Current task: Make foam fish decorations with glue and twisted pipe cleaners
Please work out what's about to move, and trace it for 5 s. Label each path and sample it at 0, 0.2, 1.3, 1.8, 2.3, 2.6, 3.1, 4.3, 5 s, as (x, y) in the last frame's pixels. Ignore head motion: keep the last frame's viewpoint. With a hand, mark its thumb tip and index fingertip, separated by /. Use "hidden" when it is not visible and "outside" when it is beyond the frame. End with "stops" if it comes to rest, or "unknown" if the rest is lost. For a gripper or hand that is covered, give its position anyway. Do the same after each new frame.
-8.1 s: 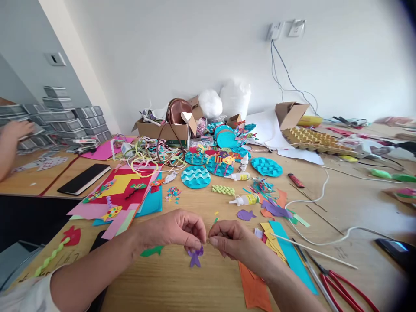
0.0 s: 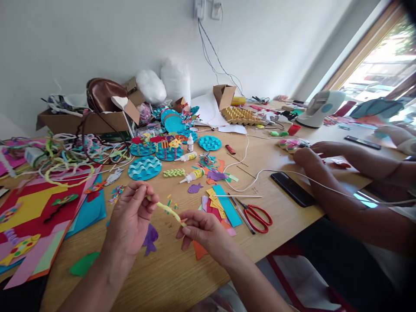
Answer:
yellow pipe cleaner with red marks: (167, 210) (169, 206) (173, 221) (153, 215) (163, 221) (166, 228) (168, 234) (169, 234) (179, 184)
long pale wooden stick: (239, 196) (239, 196) (237, 196) (232, 180) (178, 200) (182, 196) (182, 191) (221, 208) (183, 194)
left hand: (154, 188)/(147, 186) (153, 189)/(148, 189) (156, 200)/(158, 199) (151, 192)/(148, 188) (167, 196)/(165, 195) (168, 197)/(168, 193) (166, 188)/(167, 188) (178, 188)/(176, 190) (175, 195)/(179, 195)
right hand: (182, 229)/(179, 223) (184, 224)/(188, 223) (221, 200)/(217, 200) (233, 187)/(230, 188) (189, 200)/(183, 206) (191, 197)/(186, 203) (188, 192)/(183, 197) (175, 193)/(167, 198) (179, 186)/(188, 195)

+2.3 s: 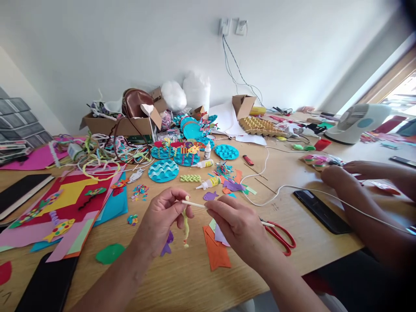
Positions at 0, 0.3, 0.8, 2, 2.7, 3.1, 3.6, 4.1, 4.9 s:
yellow pipe cleaner with red marks: (186, 224) (189, 232) (190, 237) (190, 238) (202, 190) (197, 190) (193, 196) (191, 190) (194, 189)
long pale wooden stick: (200, 205) (204, 203) (204, 198) (244, 220) (206, 200) (253, 181) (198, 198) (219, 185) (214, 187)
left hand: (191, 201)/(189, 199) (191, 202)/(191, 198) (190, 193)/(191, 192) (200, 194)/(197, 196) (198, 200)/(202, 201) (191, 189)/(185, 187) (186, 197)/(189, 198) (185, 186)/(185, 186) (184, 185)/(185, 187)
right hand: (212, 208)/(204, 212) (214, 205)/(207, 209) (210, 199)/(204, 203) (198, 199)/(189, 202) (202, 193)/(209, 202) (204, 194)/(197, 187) (212, 205)/(203, 207) (195, 206)/(192, 212) (199, 205)/(195, 208)

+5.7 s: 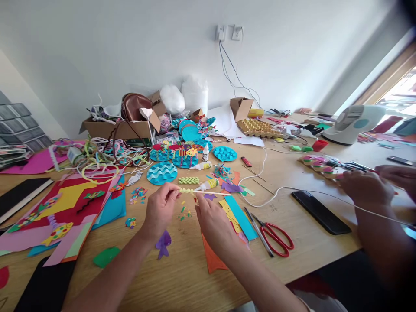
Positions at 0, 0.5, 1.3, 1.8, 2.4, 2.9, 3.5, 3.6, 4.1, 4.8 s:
yellow pipe cleaner with red marks: (189, 192) (193, 205) (193, 204) (193, 196) (193, 194) (194, 201) (194, 205) (193, 208) (197, 220) (200, 226)
long pale wooden stick: (208, 193) (246, 228) (203, 206) (230, 211) (215, 200) (210, 207) (208, 209) (208, 213) (211, 223) (272, 227)
left hand: (179, 190)/(181, 192) (182, 199)/(179, 200) (179, 201)/(183, 204) (182, 190)/(178, 191) (182, 191)/(182, 192) (182, 195)/(183, 197) (180, 199)/(181, 195) (181, 203)/(184, 186) (188, 218)/(186, 226) (197, 229)/(202, 230)
right hand: (201, 209)/(194, 205) (217, 205)/(212, 208) (208, 209)/(208, 214) (212, 206)/(210, 214) (207, 200)/(206, 210) (213, 209)/(216, 219) (210, 212)/(211, 218) (210, 213)/(210, 218) (225, 224)/(220, 228) (209, 228)/(204, 220)

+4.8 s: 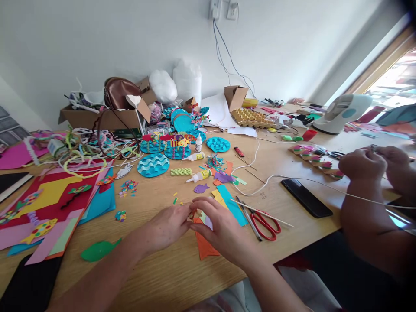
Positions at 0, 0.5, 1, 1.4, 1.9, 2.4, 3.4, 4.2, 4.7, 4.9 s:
yellow pipe cleaner with red marks: (191, 217) (178, 214) (170, 219) (167, 218) (168, 216) (170, 219) (160, 230) stops
left hand: (189, 220)/(194, 220) (165, 224)/(166, 212) (168, 218)/(168, 218) (166, 221)/(165, 224) (166, 219)/(168, 223) (168, 220)/(168, 224) (143, 234)/(159, 231) (151, 234)/(163, 231) (155, 236)/(165, 234) (155, 236)/(164, 234)
right hand: (200, 218)/(195, 211) (195, 210)/(195, 212) (174, 222)/(173, 221) (170, 221)/(171, 228) (170, 220)/(169, 227) (174, 217)/(170, 221) (169, 226)/(165, 230) (167, 227)/(164, 230) (167, 226)/(160, 229) (166, 227)/(161, 232)

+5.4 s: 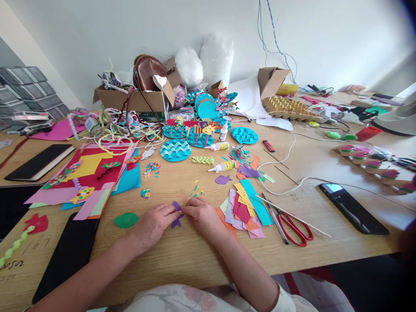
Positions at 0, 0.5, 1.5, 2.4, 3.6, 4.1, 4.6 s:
right hand: (186, 212)/(181, 216) (186, 212)/(181, 216) (186, 212)/(181, 216) (186, 211)/(180, 215) (187, 211)/(180, 216) (190, 211)/(181, 217) (194, 212)/(183, 207)

